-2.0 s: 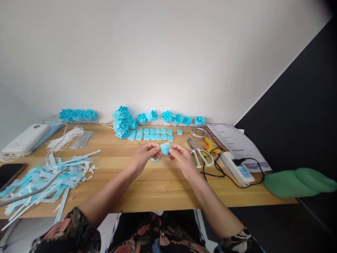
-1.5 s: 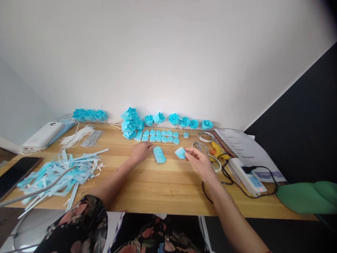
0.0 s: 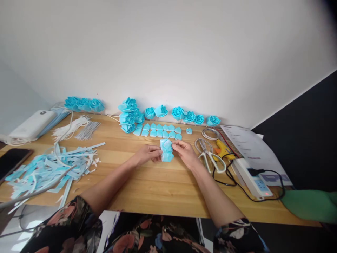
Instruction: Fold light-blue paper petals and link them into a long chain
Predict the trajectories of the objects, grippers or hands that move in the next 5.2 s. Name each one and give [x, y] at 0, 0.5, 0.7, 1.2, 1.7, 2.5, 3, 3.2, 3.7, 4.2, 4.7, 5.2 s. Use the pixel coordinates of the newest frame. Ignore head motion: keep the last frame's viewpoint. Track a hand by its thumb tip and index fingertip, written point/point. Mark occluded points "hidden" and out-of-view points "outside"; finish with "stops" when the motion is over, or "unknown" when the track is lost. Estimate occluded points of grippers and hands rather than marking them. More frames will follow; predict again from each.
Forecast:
chain of light-blue paper petals: [166, 153] [159, 141] [159, 143] [161, 144] [162, 145] [162, 144] [165, 144] [164, 145] [164, 146] [165, 147] [158, 151] [159, 156]
light-blue paper petal: [167, 145] [172, 146] [162, 153] [162, 153] [163, 154] [164, 152] [165, 153] [165, 154] [166, 154] [165, 155] hidden hidden
left hand: [164, 151]/[162, 158] [157, 143]/[155, 148] [157, 142]/[155, 148] [158, 143]/[157, 149] [160, 143]/[158, 150] [162, 148]/[160, 148] [163, 148]/[161, 150] [163, 149]/[160, 153] [163, 150]/[159, 153] [163, 151]/[158, 155] [155, 149]/[148, 156] [158, 146]/[155, 153]
right hand: [173, 145]/[171, 145] [175, 144]/[172, 144] [167, 151]/[164, 147] [166, 151]/[167, 137] [167, 150]/[167, 139] [170, 146]/[168, 138] [167, 149]/[167, 139] [167, 150]/[166, 141] [169, 148]/[167, 138] [168, 149]/[166, 138] [185, 139]/[182, 133] [178, 137]/[177, 137]

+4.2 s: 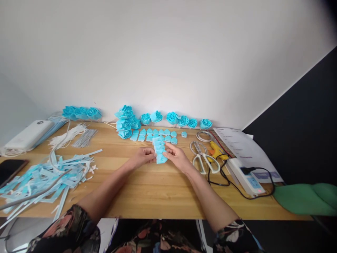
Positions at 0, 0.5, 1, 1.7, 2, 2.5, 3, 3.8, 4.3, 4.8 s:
chain of light-blue paper petals: [160, 150] [154, 155] [153, 159] stops
light-blue paper petal: [174, 141] [174, 141] [172, 139] [156, 152] [156, 152] [157, 150] [156, 149] [157, 145] [157, 148] [157, 148]
left hand: [159, 155]/[154, 159] [151, 153]/[144, 160] [154, 150]/[151, 157] [158, 154]/[155, 156] [156, 152]/[153, 155] [157, 153]/[152, 157] [155, 151]/[151, 156] [154, 148]/[153, 150] [155, 151]/[156, 152] [157, 152]/[157, 152]
right hand: [163, 153]/[161, 142] [180, 142]/[177, 137] [173, 140]/[172, 141] [161, 149]/[156, 144] [157, 151]/[154, 145] [159, 151]/[157, 145] [161, 149]/[159, 142] [162, 148]/[161, 142] [158, 151]/[158, 146] [159, 151]/[157, 147]

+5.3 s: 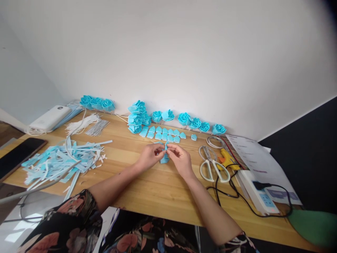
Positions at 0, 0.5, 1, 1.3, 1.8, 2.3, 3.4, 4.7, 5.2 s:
left hand: [165, 152]/[165, 152] [163, 152]/[166, 151] [164, 150]/[165, 151] [161, 141]/[159, 140] [166, 151]/[164, 151] [163, 149]/[162, 151] [165, 151]/[165, 150] [110, 149]/[110, 148] [165, 143]/[163, 142]

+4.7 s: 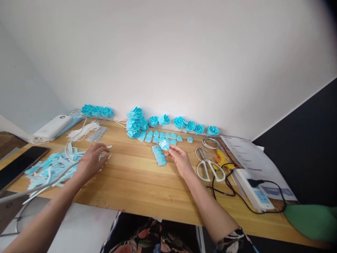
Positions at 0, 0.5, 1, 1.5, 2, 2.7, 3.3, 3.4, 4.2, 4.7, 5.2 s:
light-blue paper petal: [165, 144] [162, 148] [163, 151] [162, 153] [163, 151] [163, 149] [164, 150] [164, 150] [163, 151] [161, 152] [163, 149]
left hand: [110, 154]/[109, 153] [161, 146]/[160, 145] [165, 150]/[163, 143] [163, 150]/[162, 142] [161, 148]/[160, 148] [162, 151]/[163, 150] [162, 151]/[164, 150] [162, 151]/[163, 150] [163, 151]/[160, 153] [161, 150]/[159, 152] [162, 149]/[161, 151]
right hand: [169, 149]/[167, 146] [166, 151]/[164, 147] [166, 151]/[163, 152] [165, 152]/[164, 154] [167, 151]/[165, 152] [166, 153]/[162, 153] [166, 153]/[163, 155] [166, 153]/[163, 154] [164, 153]/[165, 157] [166, 151]/[164, 153] [166, 151]/[165, 153]

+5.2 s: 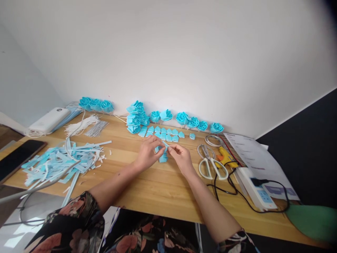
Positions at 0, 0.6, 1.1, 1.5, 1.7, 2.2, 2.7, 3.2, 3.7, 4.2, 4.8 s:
left hand: [163, 146]/[163, 147] [165, 148]/[165, 147] [164, 149]/[165, 149] [164, 149]/[164, 150] [163, 149]/[164, 150] [164, 149]/[164, 150] [163, 148]/[163, 152] [161, 141]/[162, 139] [164, 147]/[161, 149] [162, 142]/[160, 146] [164, 148]/[164, 147]

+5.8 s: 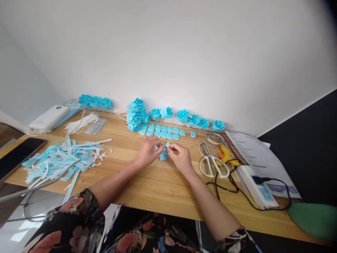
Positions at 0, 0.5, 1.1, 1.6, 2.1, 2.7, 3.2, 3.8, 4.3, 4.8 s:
left hand: [164, 145]/[165, 147] [162, 139]/[161, 138] [166, 147]/[162, 148] [164, 144]/[161, 147] [164, 145]/[164, 146] [165, 146]/[165, 146] [162, 143]/[162, 145] [111, 144]/[111, 144] [165, 139]/[164, 144] [165, 140]/[161, 145]

